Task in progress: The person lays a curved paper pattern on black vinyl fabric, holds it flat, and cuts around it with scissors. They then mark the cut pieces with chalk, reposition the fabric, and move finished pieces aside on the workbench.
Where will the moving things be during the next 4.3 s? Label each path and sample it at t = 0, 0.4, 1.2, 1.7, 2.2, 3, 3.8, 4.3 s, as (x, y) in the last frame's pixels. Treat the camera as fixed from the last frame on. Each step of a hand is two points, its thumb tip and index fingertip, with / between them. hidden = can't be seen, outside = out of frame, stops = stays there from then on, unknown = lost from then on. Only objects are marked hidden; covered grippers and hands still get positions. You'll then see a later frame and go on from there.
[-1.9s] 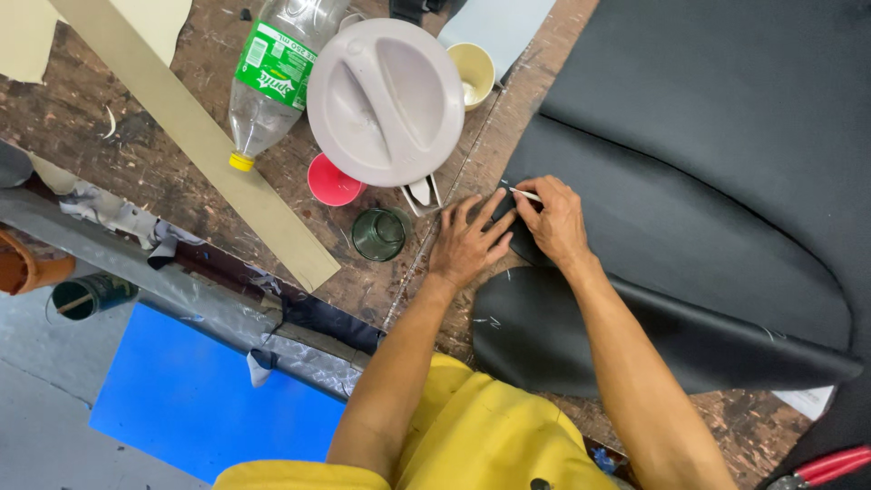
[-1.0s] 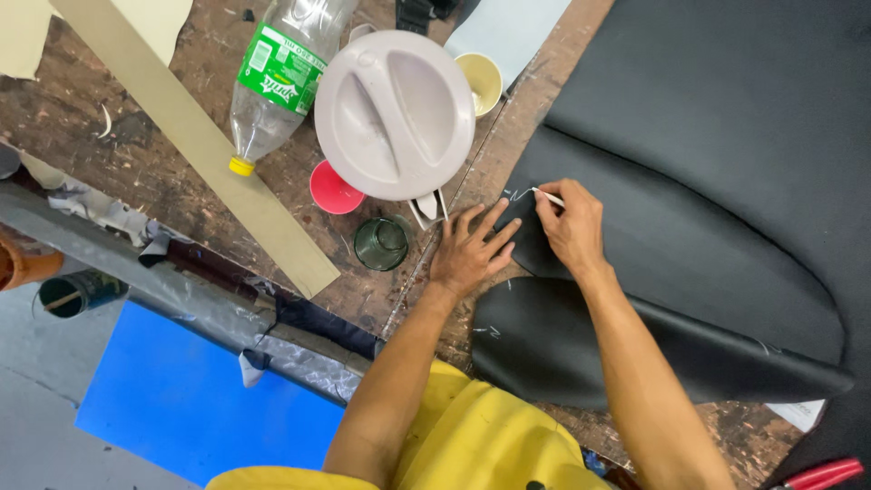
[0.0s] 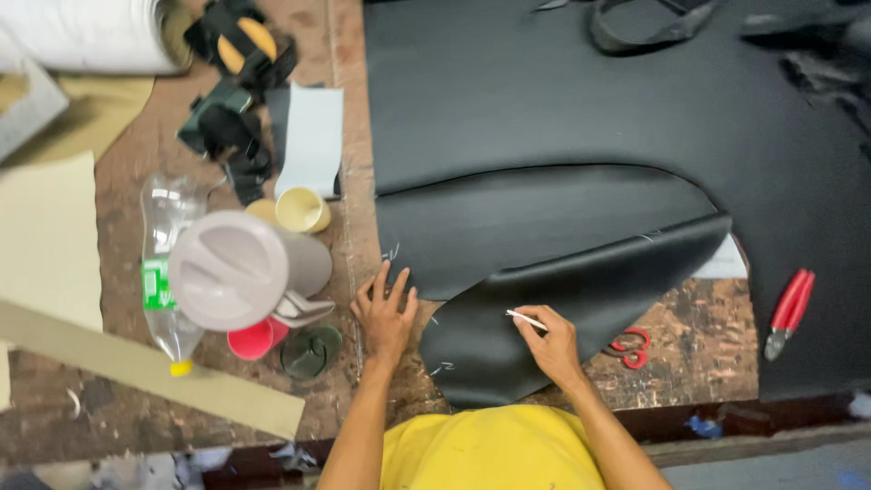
white chalk stick: (527, 320) (525, 317) (578, 218) (611, 258) (646, 298) (689, 323) (662, 403) (661, 405)
large smooth black vinyl panel marked R: (578, 297) (578, 297) (578, 297) (578, 297) (569, 317) (561, 312) (562, 338) (555, 338)
left hand: (412, 294)/(406, 272) (446, 287)/(443, 268) (506, 290)/(512, 252) (505, 291)/(511, 252) (509, 315)/(512, 284) (494, 400)/(505, 365) (440, 402)/(459, 367) (413, 400)/(431, 360)
right hand: (518, 318)/(519, 309) (518, 315)/(518, 306) (573, 213)/(577, 218) (562, 228)/(567, 233) (642, 293)/(646, 286) (669, 299)/(674, 307) (647, 379)/(645, 386) (644, 380)/(643, 387)

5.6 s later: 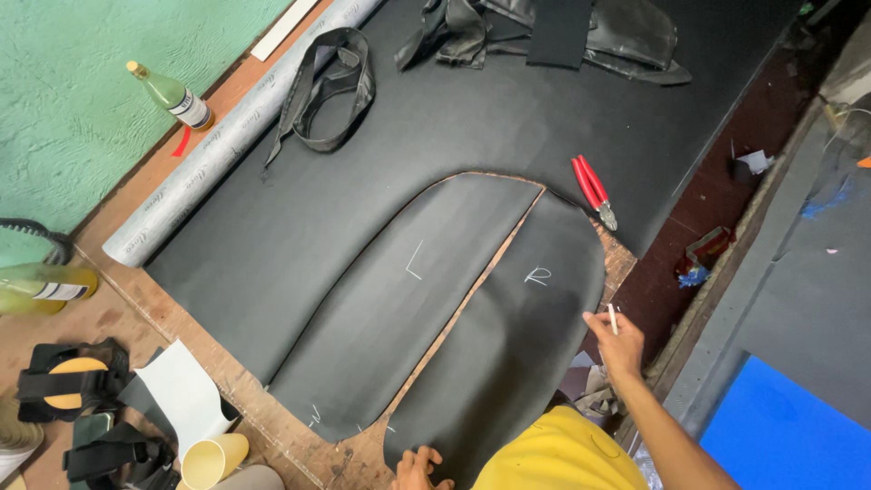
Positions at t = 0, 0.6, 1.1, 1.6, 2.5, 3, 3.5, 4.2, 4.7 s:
white chalk stick: (612, 318) (615, 312) (616, 312) (616, 312) (617, 313) (620, 312) (625, 308) stops
large smooth black vinyl panel marked R: (504, 343) (502, 342) (503, 342) (503, 341) (504, 337) (504, 342) (513, 336) (510, 343) (525, 328)
left hand: outside/(436, 460) (444, 478)/(434, 453) (446, 483)/(434, 461) (446, 483)/(435, 461) (448, 483)/(436, 461) (451, 480)/(438, 458) (449, 483)/(431, 468) (442, 484)/(424, 489) (432, 478)/(427, 474)
right hand: (584, 312)/(592, 316) (584, 303)/(593, 310) (584, 303)/(594, 310) (584, 303)/(594, 309) (585, 302)/(594, 308) (589, 299)/(599, 305) (591, 296)/(603, 300) (591, 298)/(602, 302) (594, 295)/(609, 300)

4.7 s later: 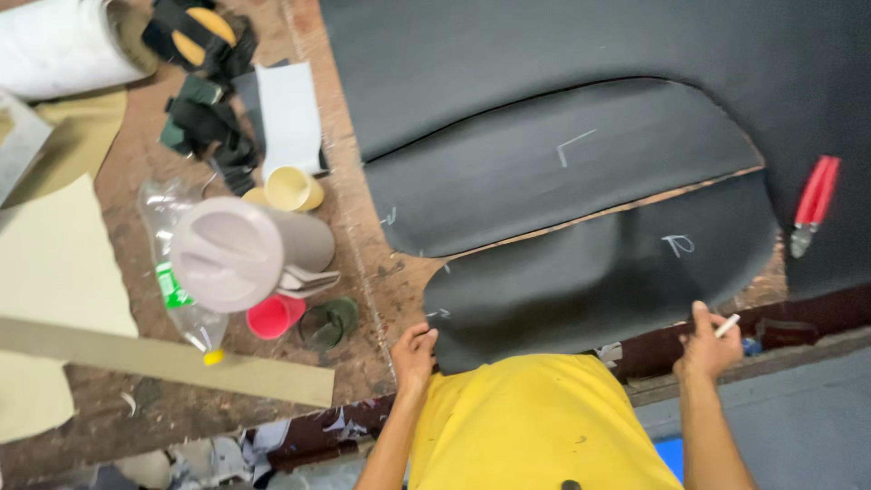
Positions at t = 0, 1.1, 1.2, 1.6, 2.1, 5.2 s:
white chalk stick: (727, 325) (712, 319) (711, 317) (711, 320) (735, 245) outside
large smooth black vinyl panel marked R: (602, 276) (577, 280) (570, 275) (555, 274) (540, 276) (526, 271)
left hand: (435, 331)/(430, 325) (430, 329)/(423, 332) (428, 330)/(421, 333) (416, 328)/(409, 333) (414, 329)/(405, 336) (466, 124)/(449, 127)
right hand: (699, 294)/(708, 309) (687, 286)/(707, 300) (686, 287)/(706, 300) (692, 295)/(699, 309) (729, 245)/(736, 246) outside

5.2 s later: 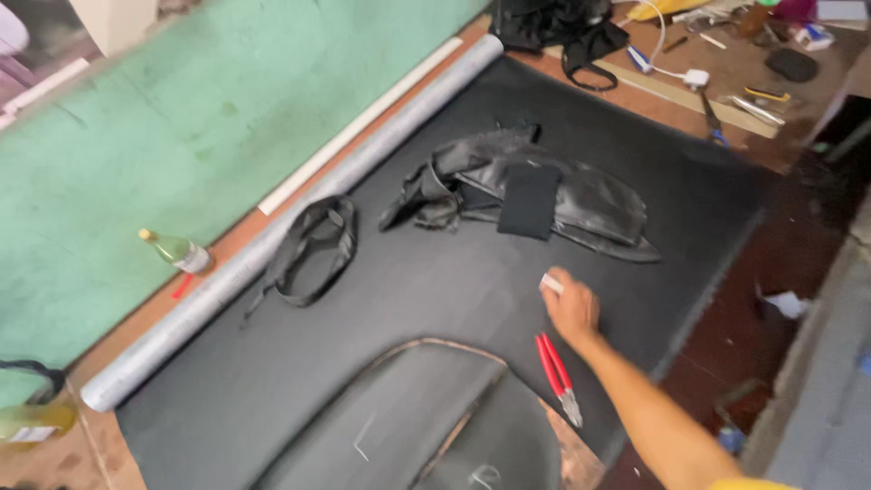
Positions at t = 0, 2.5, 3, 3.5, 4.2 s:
white chalk stick: (551, 283) (683, 189) hidden hidden (578, 378)
worn wrinkled black vinyl panel marked R: (582, 195) (577, 179) hidden hidden (497, 461)
right hand: (542, 284)/(550, 269) (661, 176)/(664, 182) unknown

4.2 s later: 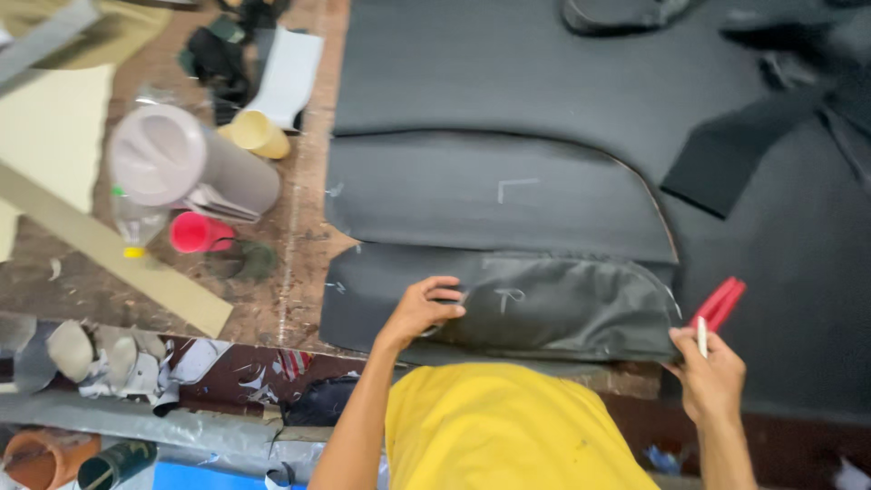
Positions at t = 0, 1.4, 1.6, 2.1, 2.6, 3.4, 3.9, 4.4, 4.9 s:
white chalk stick: (702, 336) outside outside outside outside (515, 298) (519, 303) (509, 308) (552, 291)
worn wrinkled black vinyl panel marked R: (565, 306) (716, 349) (722, 352) outside (841, 288) stops
left hand: (459, 311)/(457, 282) (520, 325)/(526, 311) (513, 324)/(517, 310) (512, 319)/(515, 307) (532, 321)/(532, 306) (420, 308)/(411, 301) stops
right hand: (676, 330)/(676, 333) (870, 384)/outside outside outside (773, 164)/(776, 161) (516, 298)/(503, 290) (520, 301)/(506, 292) (513, 307)/(498, 296) (553, 293)/(546, 282)

